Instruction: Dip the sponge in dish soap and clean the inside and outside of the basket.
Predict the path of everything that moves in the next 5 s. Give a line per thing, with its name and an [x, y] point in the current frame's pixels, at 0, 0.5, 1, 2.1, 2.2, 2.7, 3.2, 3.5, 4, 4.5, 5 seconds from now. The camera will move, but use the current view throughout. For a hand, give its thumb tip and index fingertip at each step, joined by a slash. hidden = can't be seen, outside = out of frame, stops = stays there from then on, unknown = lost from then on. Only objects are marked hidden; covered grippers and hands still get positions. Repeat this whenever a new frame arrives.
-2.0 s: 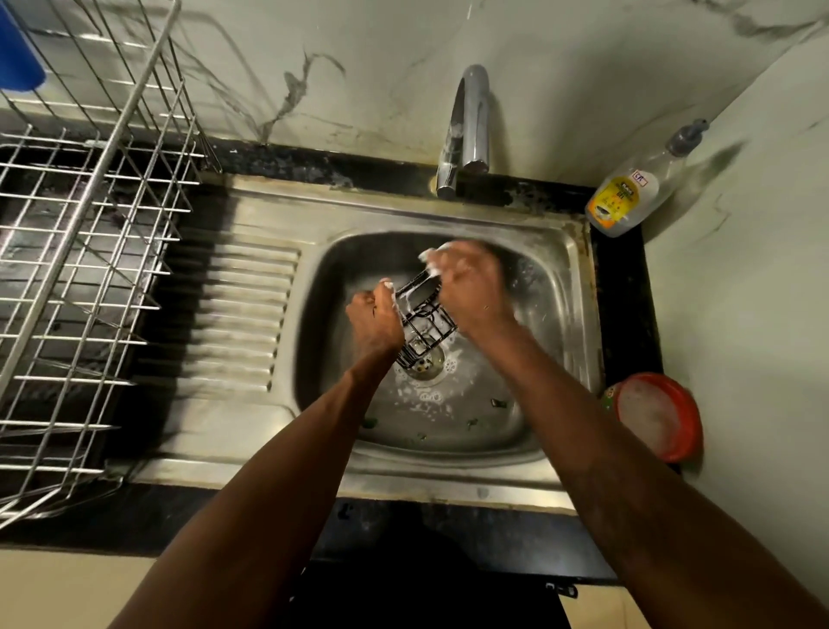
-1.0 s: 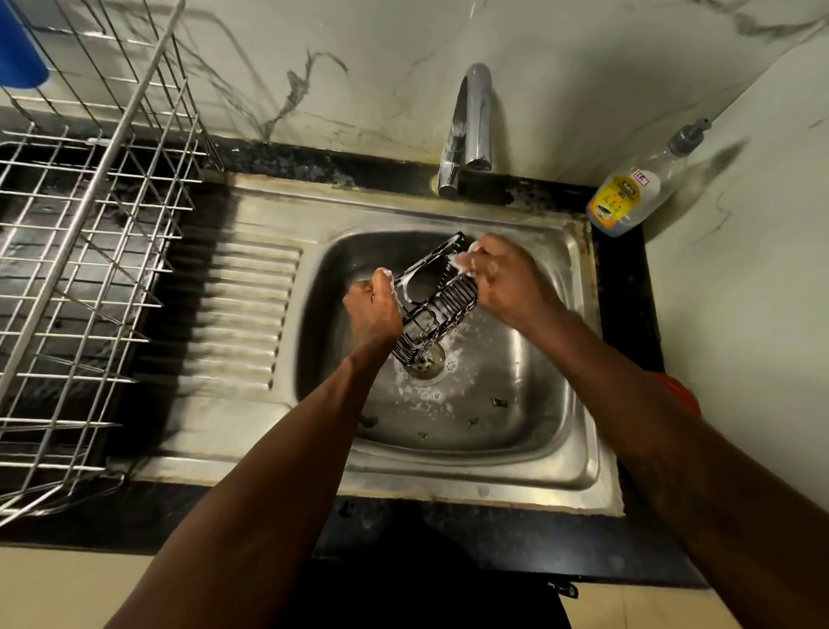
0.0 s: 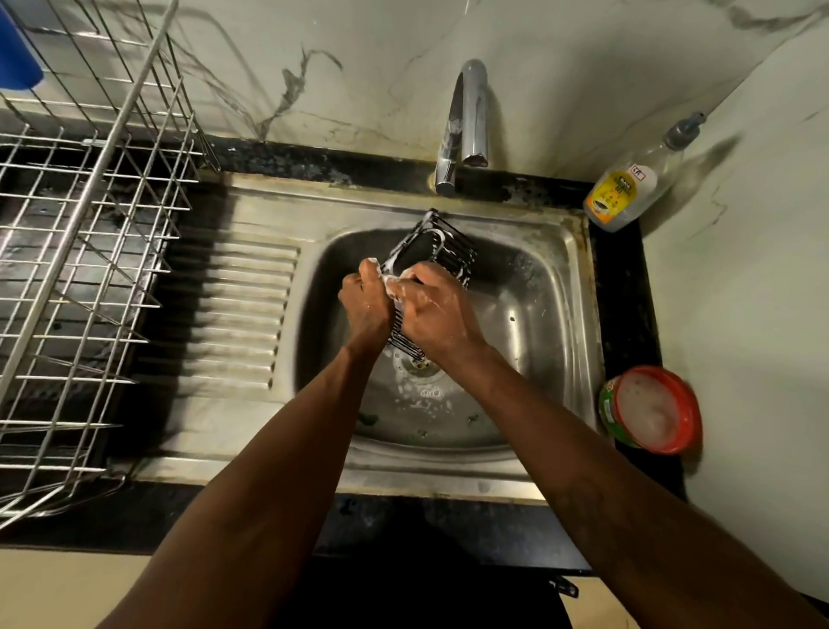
black wire basket: [429, 266] [425, 293] [437, 298] [441, 299] [436, 296] [434, 312] [399, 319] [398, 319] [393, 322] [394, 327] [402, 323]
small green soapy sponge: [394, 284] [447, 262] [451, 233] [478, 249] [465, 241] [470, 253] [429, 283] [408, 271] [442, 287] [394, 289] [376, 302]
left hand: [367, 266]/[382, 288] [392, 245]/[384, 301] [405, 256]/[394, 306] [404, 256]/[395, 309] [395, 254]/[398, 305] [381, 244]/[383, 294] [338, 261]/[352, 305] [338, 260]/[348, 307] [330, 265]/[333, 306] [325, 280]/[336, 320] [322, 279]/[329, 320]
right hand: [406, 292]/[395, 287] [463, 271]/[448, 265] [462, 232]/[448, 227] [486, 252]/[479, 243] [473, 243]/[464, 235] [467, 264]/[464, 258] [440, 290]/[431, 275] [426, 279]/[417, 267] [455, 296]/[447, 283] [424, 299]/[417, 287] [397, 313]/[387, 305]

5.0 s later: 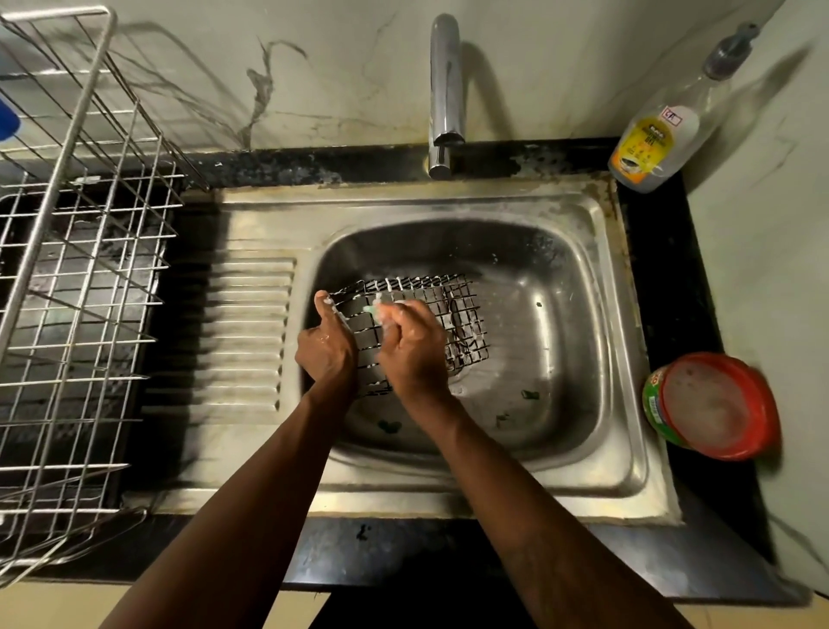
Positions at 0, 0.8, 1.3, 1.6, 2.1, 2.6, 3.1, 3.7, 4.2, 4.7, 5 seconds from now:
black wire basket: [408, 327] [404, 331] [408, 326] [402, 333] [404, 333] [407, 330] [410, 353] [415, 361] [414, 369] [426, 357] [421, 362]
small green soapy sponge: [376, 309] [466, 308] [382, 336] [471, 328] [467, 348] [404, 361] [427, 314] [405, 302] [389, 312] [480, 285] [449, 297]
left hand: [315, 292]/[333, 331] [315, 293]/[328, 330] [317, 294]/[329, 331] [318, 293]/[330, 329] [316, 293]/[330, 329] [318, 293]/[332, 329] [369, 293]/[364, 347] [374, 296]/[372, 352] [364, 307]/[356, 358] [367, 299]/[371, 351] [365, 307]/[359, 360]
right hand: [399, 318]/[387, 310] [487, 317]/[478, 308] [424, 342]/[411, 332] [481, 334]/[476, 324] [478, 353]/[471, 339] [422, 377]/[413, 372] [450, 323]/[439, 311] [411, 310]/[408, 302] [411, 314]/[405, 309] [481, 297]/[479, 295] [460, 304]/[455, 296]

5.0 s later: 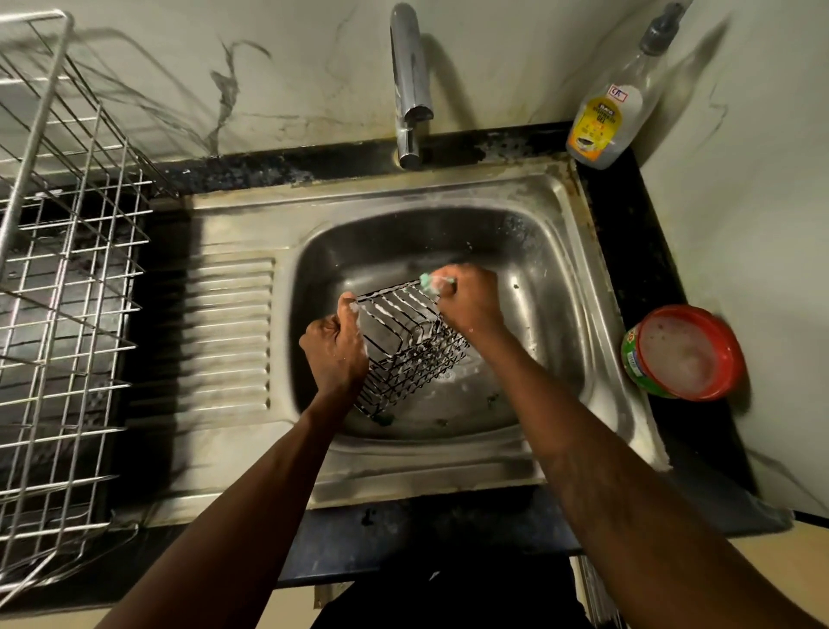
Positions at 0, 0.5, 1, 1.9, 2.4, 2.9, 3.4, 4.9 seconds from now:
black wire basket: [409, 342] [407, 341] [412, 338] [404, 342] [407, 336] [407, 334] [410, 323] [439, 328]
small green soapy sponge: [430, 281] [415, 306] [436, 294] [358, 286] [389, 274] [415, 287] [437, 302] [523, 295]
left hand: [349, 294]/[348, 347] [350, 284]/[358, 336] [349, 290]/[363, 294] [347, 284]/[356, 336] [351, 276]/[357, 333] [357, 276]/[364, 292] [349, 246]/[354, 286] [515, 280]/[513, 279]
right hand: [441, 287]/[436, 280] [431, 308]/[419, 302] [449, 301]/[441, 290] [384, 284]/[374, 278] [406, 284]/[399, 277] [435, 282]/[427, 274] [437, 316]/[433, 309] [532, 293]/[530, 285]

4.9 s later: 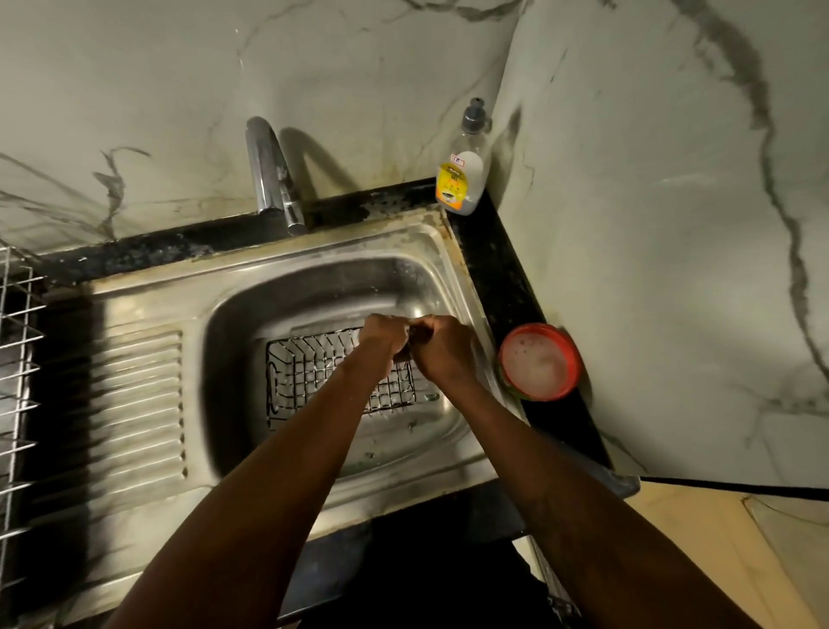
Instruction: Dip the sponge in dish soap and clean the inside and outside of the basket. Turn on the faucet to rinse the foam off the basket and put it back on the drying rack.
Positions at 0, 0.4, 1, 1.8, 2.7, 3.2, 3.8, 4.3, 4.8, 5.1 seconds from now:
black wire basket: [334, 376] [334, 376] [325, 371] [329, 358] [339, 372] [333, 363] [325, 374] [318, 375] [332, 362] [352, 353]
small green soapy sponge: [412, 332] [526, 352] [542, 359] stops
left hand: [405, 319]/[407, 317] [468, 325]/[468, 327] [296, 238]/[296, 272] [278, 226]/[293, 244] [305, 346]/[316, 347] [292, 341]/[302, 342] [305, 339]/[316, 337] [304, 328]/[307, 331] [324, 319]/[330, 319] [326, 321]/[330, 325]
right hand: [414, 331]/[413, 324] [521, 355]/[543, 347] [360, 335]/[352, 341] [339, 332]/[342, 332] [341, 328]/[341, 332] [339, 318]/[336, 325] [336, 329]/[331, 329] [325, 315]/[322, 319] [352, 314]/[343, 315] [357, 318]/[360, 323]

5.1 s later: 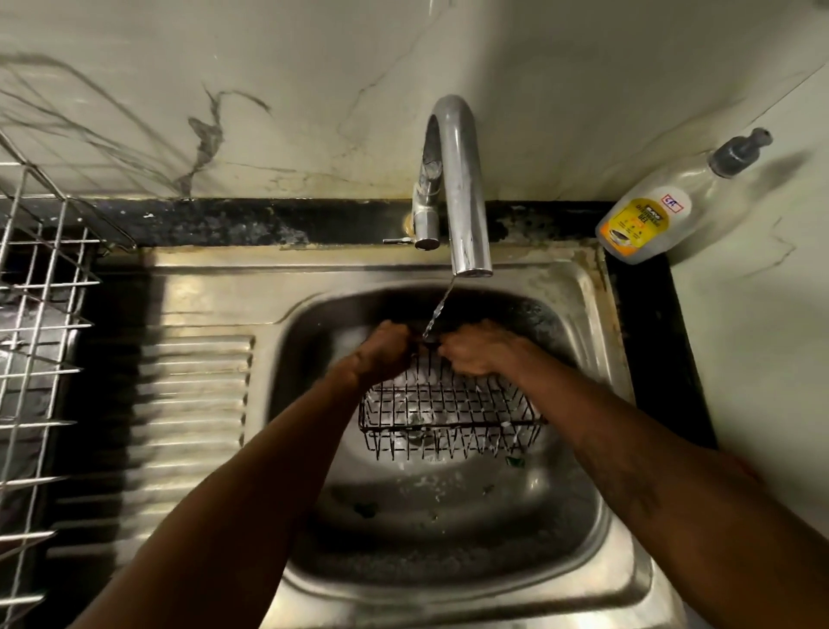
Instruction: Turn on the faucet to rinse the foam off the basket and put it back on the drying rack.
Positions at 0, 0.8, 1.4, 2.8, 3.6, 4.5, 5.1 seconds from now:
black wire basket: [446, 402] [458, 400] [455, 400] [396, 430] [436, 431] [443, 436] [463, 428]
left hand: [415, 347]/[416, 350] [407, 351]/[401, 356] [410, 345]/[411, 342] [396, 353]/[387, 362] [412, 362]/[397, 349] [386, 361]/[382, 366] [403, 350]/[397, 355]
right hand: [455, 355]/[453, 358] [466, 351]/[445, 339] [463, 348]/[446, 338] [427, 338]/[426, 347] [386, 349]/[389, 352] [412, 338]/[412, 347] [434, 366]/[420, 351]

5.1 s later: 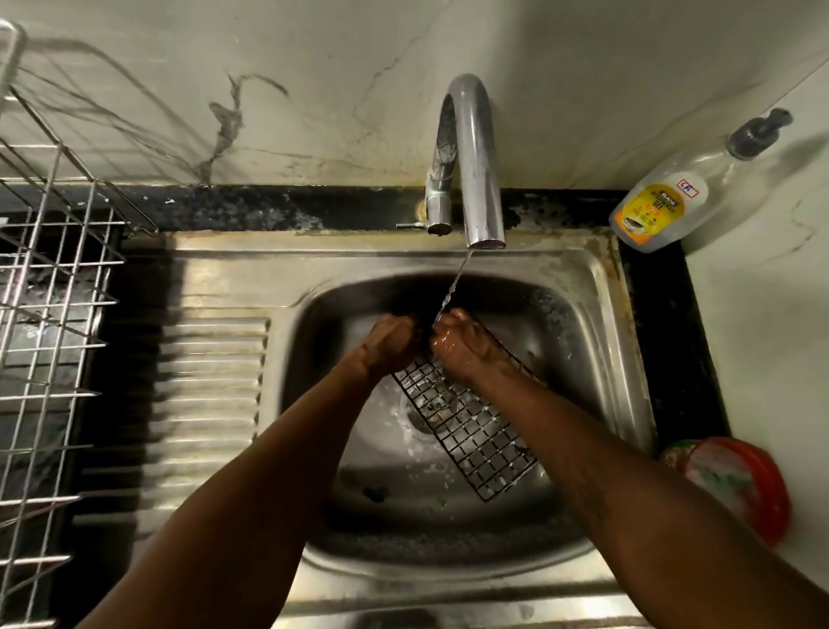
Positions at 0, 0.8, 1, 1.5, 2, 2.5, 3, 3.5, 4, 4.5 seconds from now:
black wire basket: [473, 415] [499, 395] [490, 396] [479, 403] [448, 422] [441, 423] [468, 412] [479, 412] [472, 410] [440, 411]
left hand: [414, 337]/[408, 343] [425, 338]/[427, 332] [416, 341]/[426, 327] [422, 332]/[414, 334] [413, 337]/[407, 340] [412, 336]/[407, 340] [438, 329]/[431, 329] [412, 359]/[418, 356] [424, 336]/[422, 333] [401, 331]/[397, 334]
right hand: [445, 354]/[431, 339] [425, 324]/[424, 318] [422, 323]/[409, 321] [444, 342]/[438, 341] [439, 329]/[430, 335] [429, 328]/[424, 323] [447, 321]/[448, 310] [466, 315]/[465, 318] [447, 315]/[451, 315] [420, 338]/[403, 331]

